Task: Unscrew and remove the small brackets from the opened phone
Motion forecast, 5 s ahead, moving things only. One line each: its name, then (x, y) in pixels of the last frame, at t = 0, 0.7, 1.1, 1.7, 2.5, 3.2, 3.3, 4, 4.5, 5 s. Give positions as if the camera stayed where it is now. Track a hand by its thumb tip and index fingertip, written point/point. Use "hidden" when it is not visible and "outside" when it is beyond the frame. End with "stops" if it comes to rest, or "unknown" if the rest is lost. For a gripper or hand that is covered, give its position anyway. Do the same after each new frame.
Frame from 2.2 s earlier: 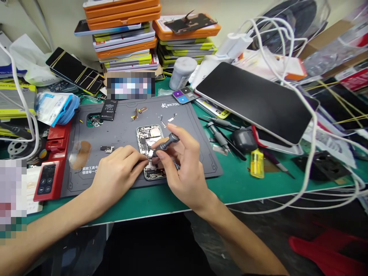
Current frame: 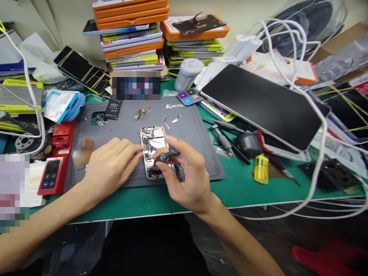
grey precision screwdriver: (165, 156) (157, 159) (151, 163) (160, 157) (161, 157) (158, 160) (158, 160) (164, 156) (186, 155) (189, 157)
left hand: (138, 153)/(140, 151) (140, 158)/(139, 160) (138, 159)/(139, 161) (147, 169)/(144, 169) (148, 167)/(139, 170) (146, 168)/(144, 167) (147, 168)/(145, 167) (149, 169)/(146, 170) (147, 169)/(144, 171) (142, 167)/(143, 170)
right hand: (159, 166)/(173, 140) (155, 168)/(161, 144) (157, 169)/(145, 153) (155, 167)/(163, 138) (157, 165)/(164, 142) (162, 171)/(157, 144) (164, 168)/(159, 144) (158, 165)/(169, 140) (171, 163)/(201, 138) (172, 165)/(204, 143)

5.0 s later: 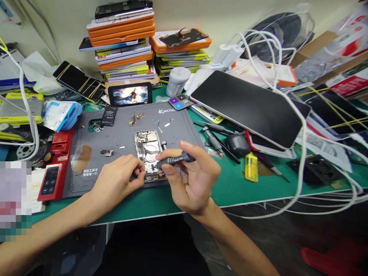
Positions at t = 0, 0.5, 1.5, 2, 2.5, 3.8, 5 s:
grey precision screwdriver: (174, 159) (172, 159) (174, 156) (155, 159) (151, 158) (157, 155) (183, 140)
left hand: (138, 171)/(138, 173) (118, 156)/(118, 157) (120, 151)/(122, 149) (138, 174)/(137, 175) (142, 177)/(138, 179) (139, 169)/(138, 163) (134, 168)/(126, 177)
right hand: (163, 167)/(183, 146) (161, 167)/(180, 148) (162, 164)/(182, 142) (150, 166)/(157, 149) (148, 165)/(150, 146) (153, 164)/(157, 141) (168, 152)/(172, 155)

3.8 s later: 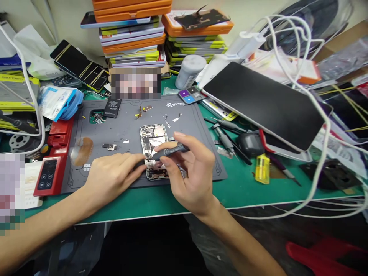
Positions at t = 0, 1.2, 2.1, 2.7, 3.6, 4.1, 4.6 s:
grey precision screwdriver: (169, 152) (194, 136) (192, 146) stops
dark precision screwdriver with silver cap: (182, 146) (182, 146) (168, 163) (164, 164) (157, 167) (161, 166) (162, 165)
left hand: (144, 165)/(143, 159) (139, 164)/(129, 173) (142, 164)/(139, 164) stops
right hand: (162, 161)/(173, 136) (176, 148)/(180, 151) (162, 171)/(174, 150) (160, 170)/(165, 151) (157, 172)/(155, 153) (166, 173)/(169, 150) (164, 173)/(171, 153)

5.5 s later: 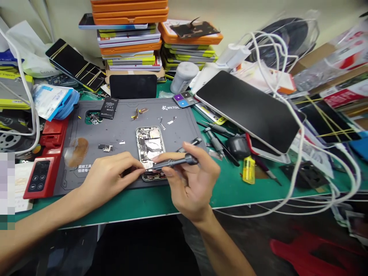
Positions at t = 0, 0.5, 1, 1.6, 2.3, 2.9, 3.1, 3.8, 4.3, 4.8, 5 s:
dark precision screwdriver with silver cap: (173, 163) (156, 167) (155, 167) (157, 165) (157, 163) (168, 162) (171, 163) (174, 163) (172, 164) stops
square silver metal bracket: (148, 165) (148, 165) (148, 165) (148, 165) (148, 165) (153, 157) (153, 157) (143, 156) (135, 160) (130, 168) (114, 168)
left hand: (141, 169)/(141, 171) (137, 164)/(138, 166) (138, 166)/(138, 169) (138, 166)/(138, 169) (139, 166)/(139, 169) (149, 167)/(147, 166) (149, 167)/(147, 167) (131, 155)/(132, 154) (131, 163)/(128, 164) (128, 166)/(126, 166) (112, 168)/(112, 166)
right hand: (165, 169)/(187, 145) (151, 162)/(148, 162) (150, 163)/(149, 166) (150, 162)/(149, 166) (152, 162)/(150, 163) (165, 158)/(159, 151) (165, 158)/(160, 151) (169, 159)/(161, 154) (168, 160)/(160, 154) stops

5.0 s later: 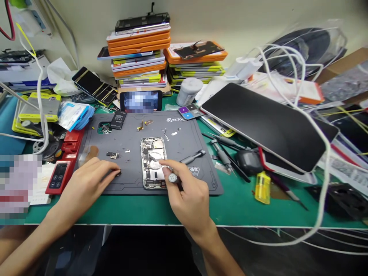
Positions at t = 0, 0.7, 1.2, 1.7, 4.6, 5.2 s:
dark precision screwdriver with silver cap: (171, 175) (171, 175) (203, 166) (205, 172) (156, 177) (157, 175)
left hand: (118, 172)/(118, 171) (112, 166)/(121, 162) (114, 174)/(120, 169) (138, 182)/(143, 177) (139, 182)/(140, 175) (140, 182)/(141, 182)
right hand: (168, 171)/(159, 165) (167, 171)/(160, 165) (199, 171)/(212, 146) (186, 175)/(210, 156) (154, 179)/(155, 157) (155, 181)/(169, 159)

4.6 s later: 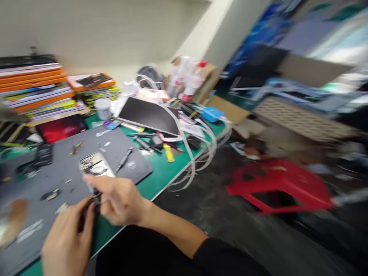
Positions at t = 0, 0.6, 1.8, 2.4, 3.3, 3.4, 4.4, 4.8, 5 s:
dark precision screwdriver with silver cap: (97, 195) (97, 193) (95, 201) (99, 194) (99, 192) (100, 192) (138, 150) stops
left hand: (91, 212)/(91, 204) (91, 211)/(94, 210) (87, 214)/(89, 226) (88, 213)/(89, 226) (94, 211)/(90, 224) (94, 211)/(91, 224) (90, 216)/(92, 217) (92, 214)/(91, 219) (85, 218)/(87, 221)
right hand: (99, 198)/(85, 179) (100, 200)/(98, 175) (97, 202)/(83, 190) (104, 198)/(88, 185) (111, 193)/(96, 177) (109, 194)/(97, 176) (137, 161)/(139, 143) (137, 155)/(136, 148) (140, 151)/(137, 148)

